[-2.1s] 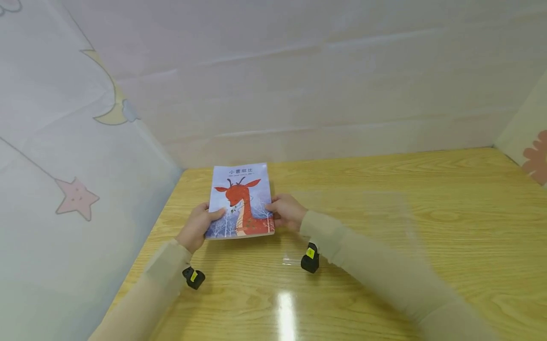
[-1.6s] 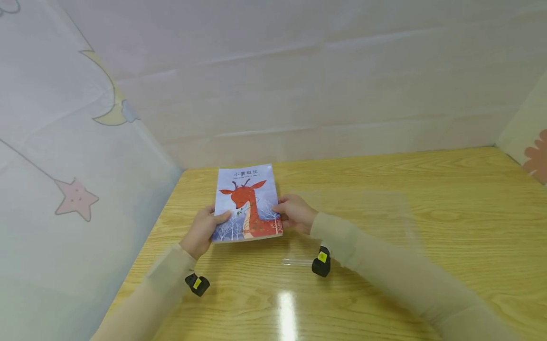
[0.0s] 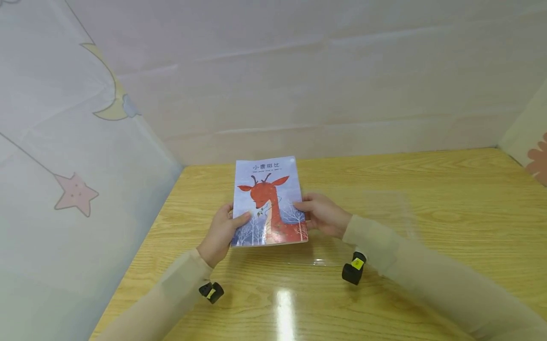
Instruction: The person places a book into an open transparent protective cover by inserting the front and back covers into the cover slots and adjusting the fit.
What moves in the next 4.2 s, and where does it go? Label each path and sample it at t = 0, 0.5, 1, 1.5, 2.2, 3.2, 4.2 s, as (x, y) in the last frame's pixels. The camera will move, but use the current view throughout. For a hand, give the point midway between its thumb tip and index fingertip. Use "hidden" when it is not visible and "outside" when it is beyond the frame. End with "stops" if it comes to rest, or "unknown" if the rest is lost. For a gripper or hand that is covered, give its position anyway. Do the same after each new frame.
book with red deer cover: (268, 201) (275, 201) (283, 204) (290, 204) (302, 205) (323, 207) (350, 209)
left hand: (252, 210) (259, 211) (266, 213) (273, 213) (285, 213) (303, 214) (325, 217)
right hand: (298, 205) (306, 203) (314, 203) (322, 204) (335, 206) (357, 206) (386, 208)

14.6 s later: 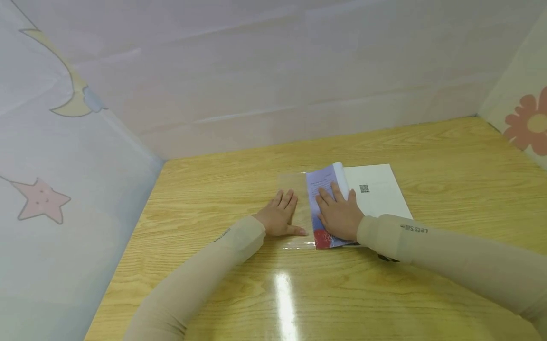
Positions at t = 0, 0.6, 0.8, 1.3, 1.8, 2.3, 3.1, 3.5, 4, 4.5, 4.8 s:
right hand: (324, 207) (328, 204) (326, 205) (324, 205) (322, 205) (320, 204) (330, 193) (329, 193) (324, 193) (326, 189) (330, 188)

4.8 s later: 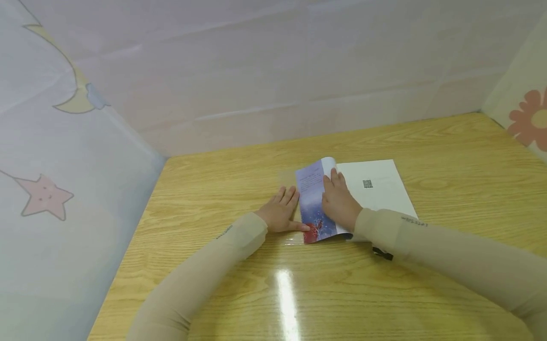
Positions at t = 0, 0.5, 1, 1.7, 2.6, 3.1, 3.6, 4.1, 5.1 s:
right hand: (332, 185) (330, 186) (328, 188) (328, 194) (327, 202) (329, 202) (334, 204) (331, 205) (327, 207)

